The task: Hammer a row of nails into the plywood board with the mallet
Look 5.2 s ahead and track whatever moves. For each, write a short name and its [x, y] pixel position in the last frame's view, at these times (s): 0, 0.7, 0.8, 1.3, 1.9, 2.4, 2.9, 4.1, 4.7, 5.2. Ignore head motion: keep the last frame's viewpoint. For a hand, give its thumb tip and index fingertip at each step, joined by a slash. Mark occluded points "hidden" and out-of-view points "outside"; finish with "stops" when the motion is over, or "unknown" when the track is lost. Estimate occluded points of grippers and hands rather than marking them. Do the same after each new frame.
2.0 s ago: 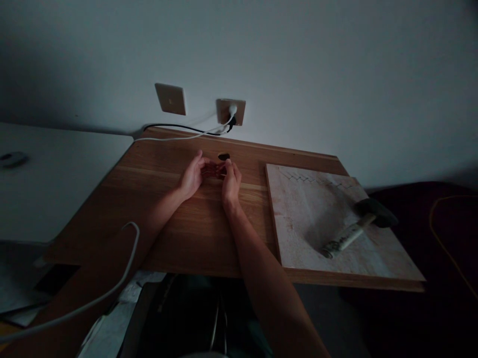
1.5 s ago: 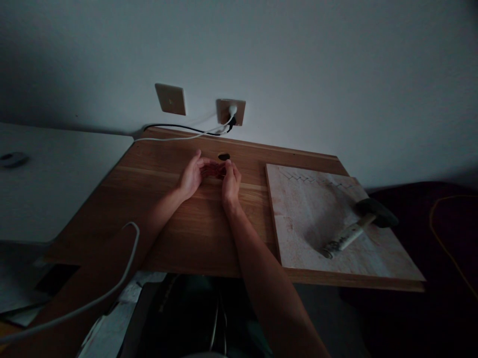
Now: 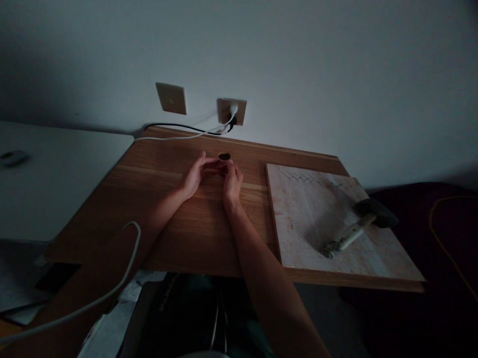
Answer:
plywood board: [332, 221] [332, 221] [332, 221] [332, 221] [332, 221] [332, 221] [332, 221] [321, 215] [321, 214] [311, 217]
left hand: [205, 149]/[220, 163] [208, 151]/[221, 165] [209, 151]/[221, 165] [209, 152]/[223, 167] [207, 151]/[221, 165] [206, 151]/[220, 166] [204, 153]/[215, 170] [205, 151]/[203, 173] [206, 148]/[197, 172] [203, 146]/[195, 171]
right hand: [230, 160]/[220, 166] [231, 160]/[222, 164] [231, 160]/[222, 164] [232, 161]/[221, 167] [231, 160]/[220, 166] [229, 162]/[217, 165] [228, 162]/[217, 168] [378, 236]/[390, 235] [380, 236]/[391, 233] [371, 236]/[386, 231]

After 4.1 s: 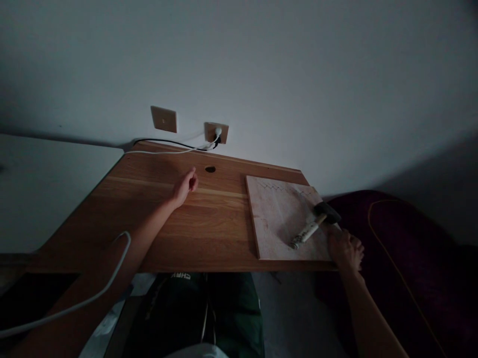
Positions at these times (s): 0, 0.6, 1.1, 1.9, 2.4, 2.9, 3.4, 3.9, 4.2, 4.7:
plywood board: [291, 219] [291, 218] [284, 221] [215, 234] [218, 233] stops
left hand: [196, 166]/[193, 184] [196, 164]/[187, 184] [194, 162]/[186, 183] [177, 161]/[176, 166] [179, 166]/[178, 170] [190, 184]/[192, 183] [196, 192]/[197, 190] stops
right hand: [330, 231]/[339, 230] [331, 231]/[339, 229] [325, 232]/[335, 228] [276, 249]/[282, 232] [257, 186]/[257, 187] [250, 190]/[250, 193] [248, 192]/[250, 195] [248, 194]/[250, 193] [245, 199]/[248, 190] [250, 194]/[251, 196]

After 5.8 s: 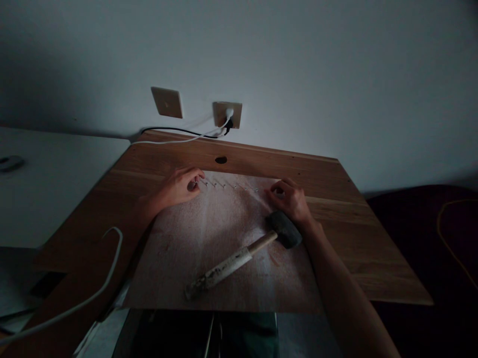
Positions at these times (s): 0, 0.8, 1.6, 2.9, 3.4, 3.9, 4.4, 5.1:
small metal nail: hidden [195, 182] [196, 182] [198, 182] [203, 191] [201, 195] [201, 195] hidden
left hand: [193, 186]/[202, 181] [194, 185]/[202, 180] [196, 185]/[201, 182] [202, 181]/[198, 182] [208, 189]/[202, 190] [205, 185]/[207, 185] [207, 184]/[205, 185] [203, 186]/[208, 186]

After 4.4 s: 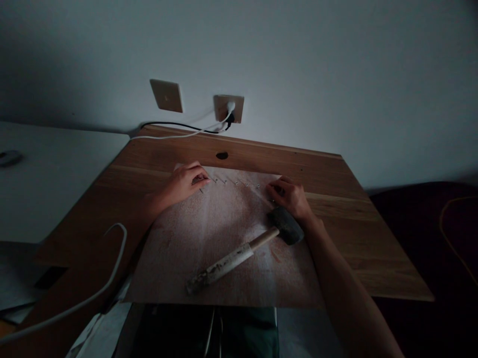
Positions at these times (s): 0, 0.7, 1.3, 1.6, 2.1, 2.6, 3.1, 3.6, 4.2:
small metal nail: [207, 179] [207, 180] [211, 187] [212, 191] hidden hidden hidden hidden hidden
left hand: [208, 180]/[206, 181] [204, 182]/[208, 181] [211, 184]/[210, 187] [210, 181]/[211, 182] [213, 183]/[218, 181] stops

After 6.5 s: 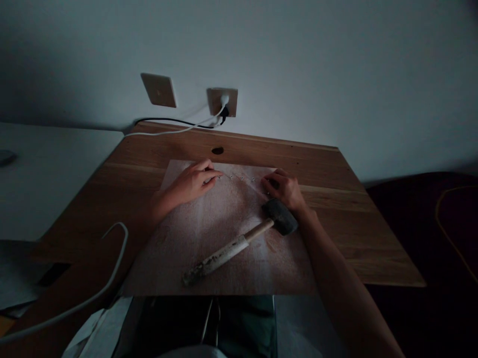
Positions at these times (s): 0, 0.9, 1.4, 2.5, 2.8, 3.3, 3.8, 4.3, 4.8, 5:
small metal nail: [219, 176] [221, 174] [220, 174] [221, 175] [221, 175] [225, 179] [224, 185] stops
small metal nail: [227, 176] [227, 176] [227, 176] [227, 176] [227, 176] [229, 176] [232, 176] [232, 176] [235, 174] [234, 185]
left hand: [215, 178]/[224, 178] [220, 175]/[220, 176] [222, 175]/[219, 175] [222, 175]/[220, 175] [222, 174]/[219, 174] [226, 177]/[222, 180] [231, 177]/[235, 177] [233, 177]/[231, 178] [237, 171]/[233, 171] [236, 181]/[231, 182]

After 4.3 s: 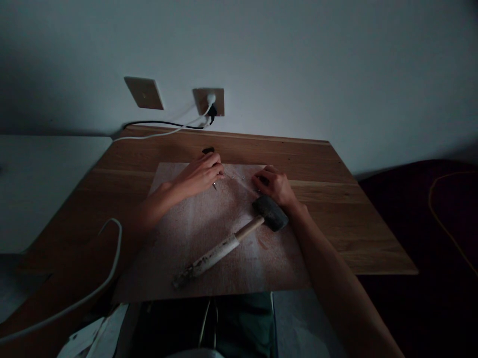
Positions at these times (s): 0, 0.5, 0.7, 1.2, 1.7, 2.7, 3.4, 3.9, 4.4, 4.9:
small metal nail: [223, 176] [224, 174] [224, 185] stops
left hand: [222, 176]/[221, 178] [225, 170]/[222, 171] [225, 180]/[221, 182] [233, 176]/[233, 178] [236, 174]/[232, 174] [245, 176]/[242, 176] [210, 177]/[208, 181] [203, 182]/[203, 185] [204, 183]/[204, 185] [201, 179]/[203, 181]
right hand: [254, 178]/[252, 182] [254, 178]/[253, 182] [254, 178]/[253, 182] [254, 178]/[252, 182] [254, 178]/[252, 182] [254, 178]/[253, 182] [254, 177]/[253, 182] [254, 178]/[253, 182] [259, 188]/[260, 188] [258, 192]/[258, 192]

